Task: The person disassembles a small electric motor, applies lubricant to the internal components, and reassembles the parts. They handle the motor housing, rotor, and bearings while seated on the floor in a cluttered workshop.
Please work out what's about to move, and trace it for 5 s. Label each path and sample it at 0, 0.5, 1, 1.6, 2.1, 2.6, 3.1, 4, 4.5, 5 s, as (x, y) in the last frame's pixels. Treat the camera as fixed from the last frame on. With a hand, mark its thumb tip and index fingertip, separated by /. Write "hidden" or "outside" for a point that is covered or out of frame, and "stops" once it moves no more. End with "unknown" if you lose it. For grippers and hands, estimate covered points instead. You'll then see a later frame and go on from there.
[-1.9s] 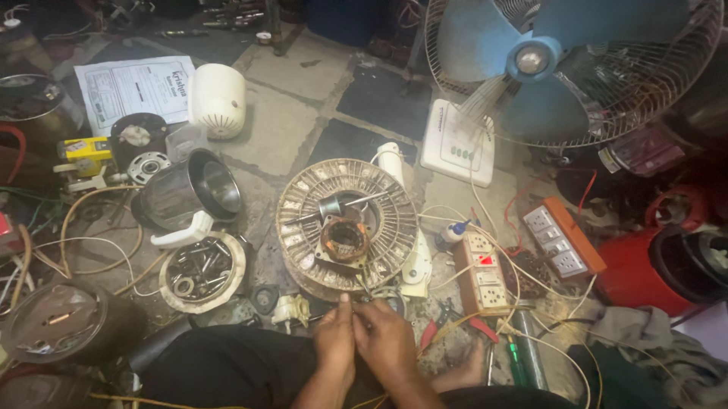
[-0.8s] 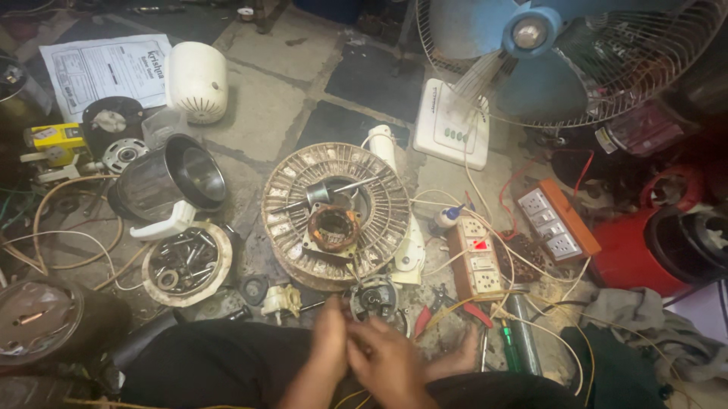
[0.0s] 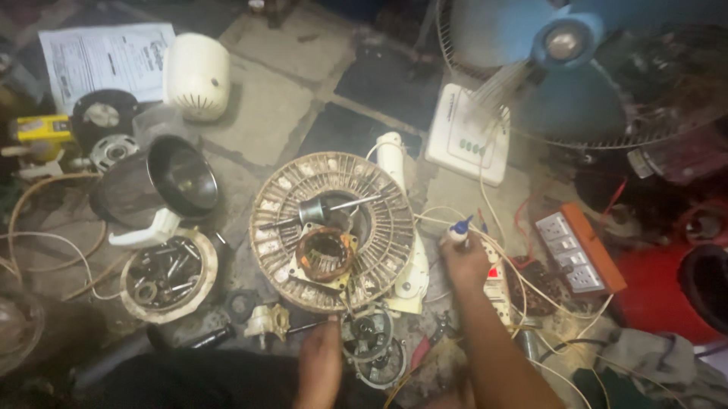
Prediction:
small white oil bottle with blue cap: (457, 234) (490, 337) (373, 379) (362, 364) (367, 361) (367, 360) (369, 363) (383, 350) (410, 341) (501, 286)
right hand: (443, 243)/(463, 232) (508, 342)/(489, 320) (395, 367)/(410, 354) (381, 354)/(405, 340) (383, 354)/(407, 340) (378, 353)/(404, 344) (380, 358)/(404, 342) (386, 347)/(415, 333) (422, 343)/(435, 340) (496, 297)/(492, 276)

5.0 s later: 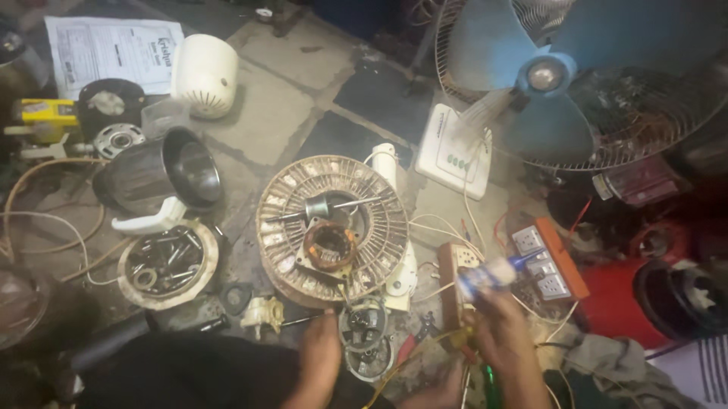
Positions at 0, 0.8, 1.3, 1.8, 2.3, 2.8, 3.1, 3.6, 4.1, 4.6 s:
small white oil bottle with blue cap: (491, 275) (430, 236) stops
left hand: (327, 312)/(336, 323) (353, 320)/(335, 320) (316, 308)/(339, 318) (317, 307)/(340, 318) (338, 310)/(347, 323) (342, 320)/(337, 324) (351, 327)/(347, 333) stops
right hand: (485, 287)/(481, 269) (432, 258)/(450, 248) (347, 359)/(341, 336) (338, 347)/(337, 342) (381, 362)/(387, 359) (410, 347)/(407, 334) (383, 328)/(384, 321) (372, 315)/(371, 309) (367, 314)/(368, 310) (360, 314)/(373, 310)

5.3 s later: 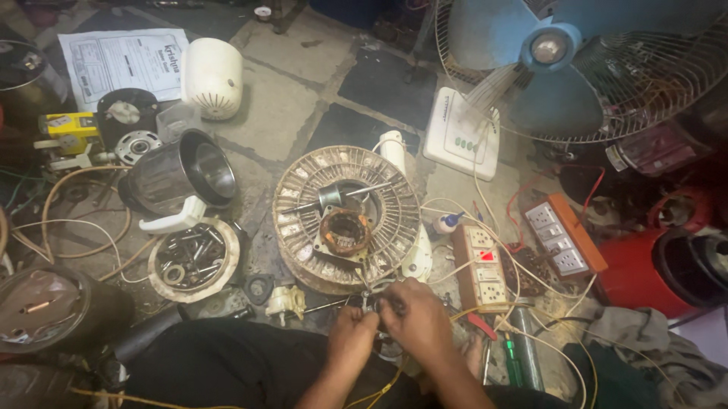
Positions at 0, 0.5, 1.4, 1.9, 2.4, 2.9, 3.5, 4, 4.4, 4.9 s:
yellow-handled screwdriver: hidden hidden hidden hidden hidden hidden hidden hidden (450, 369) (434, 361)
left hand: (370, 313)/(366, 317) (343, 301)/(362, 309) (355, 298)/(368, 312) (356, 299)/(366, 313) (355, 299)/(366, 312) (356, 298)/(368, 315) (357, 299)/(370, 316) (355, 299)/(366, 313) (353, 300)/(352, 292) (389, 322)/(362, 293)
right hand: (380, 300)/(389, 296) (366, 349)/(360, 322) (389, 314)/(388, 306) (386, 316)/(385, 309) (385, 316)/(383, 309) (386, 315)/(382, 308) (375, 315)/(386, 308) (376, 316)/(386, 308) (441, 310)/(439, 318) (424, 360)/(427, 341)

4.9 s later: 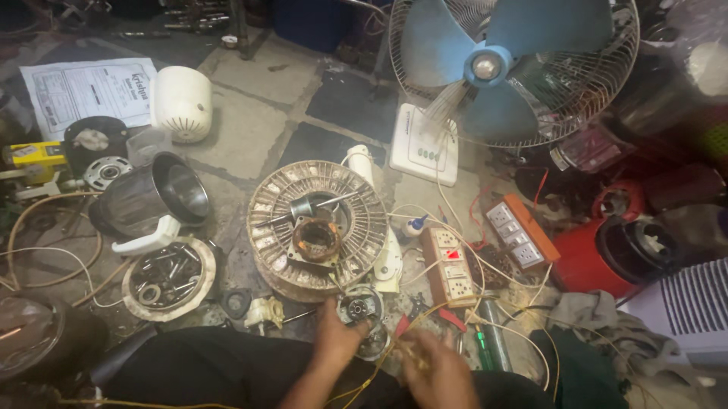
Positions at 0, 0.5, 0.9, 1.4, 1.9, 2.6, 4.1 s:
yellow-handled screwdriver: (412, 354) (390, 314) (381, 315) (379, 306) (377, 302) stops
left hand: (369, 323)/(341, 297) (369, 317)/(340, 294) (372, 318)/(339, 297) (366, 308)/(339, 293) (364, 310)/(336, 293) (369, 313)/(342, 296) (368, 320)/(339, 294)
right hand: (402, 355)/(404, 336) (388, 313)/(388, 301) (384, 319)/(381, 310) (384, 313)/(385, 306) (382, 313)/(378, 301) (386, 309)/(372, 302) (374, 298)/(382, 280)

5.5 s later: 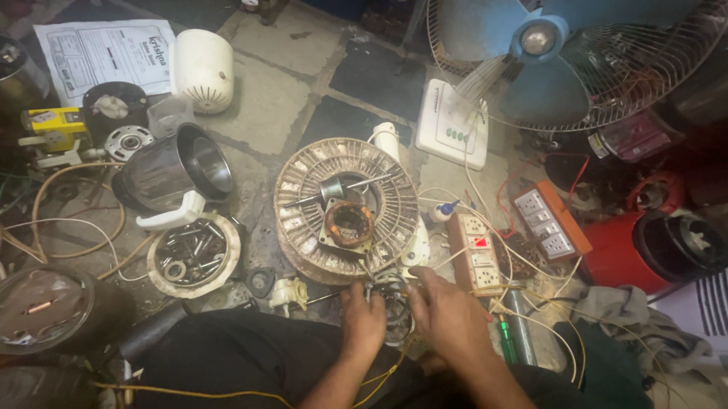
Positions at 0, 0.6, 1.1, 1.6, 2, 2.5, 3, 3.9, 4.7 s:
round metal motor end cover: (388, 294) (388, 292) (388, 292) (389, 293) (374, 301) (378, 293) (383, 300) (384, 301) (487, 305)
yellow-handled screwdriver: (412, 289) (413, 287) (410, 287) (412, 290) (412, 286) (412, 282) (409, 304) (411, 316) hidden
left hand: (375, 295)/(365, 283) (375, 295)/(364, 284) (375, 294)/(362, 281) (375, 294)/(361, 281) (362, 299)/(350, 283) (370, 295)/(357, 285) (381, 303)/(355, 282) (388, 310)/(357, 283) (433, 306)/(419, 291)
right hand: (412, 292)/(417, 268) (413, 291)/(419, 266) (406, 288)/(413, 273) (409, 288)/(417, 273) (395, 292)/(405, 266) (414, 284)/(420, 269) (415, 307)/(415, 290) (414, 326)/(410, 310) (427, 312)/(433, 306)

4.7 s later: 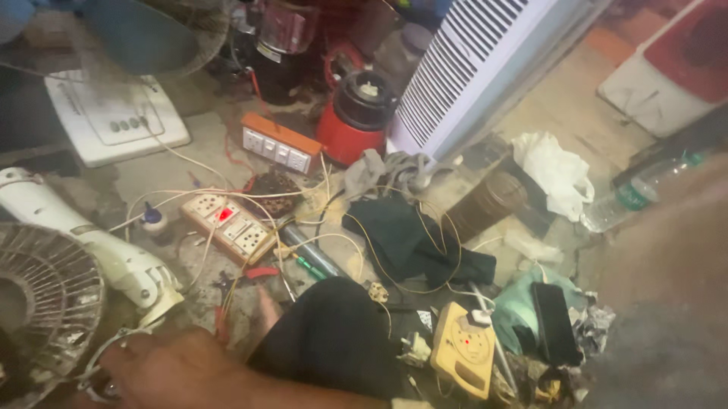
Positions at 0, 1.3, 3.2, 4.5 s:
round metal motor end cover: (111, 366) outside outside outside
left hand: (219, 310)/(197, 309) outside outside outside/(96, 401)
right hand: (107, 399)/(127, 372) (183, 326)/(186, 312) unknown

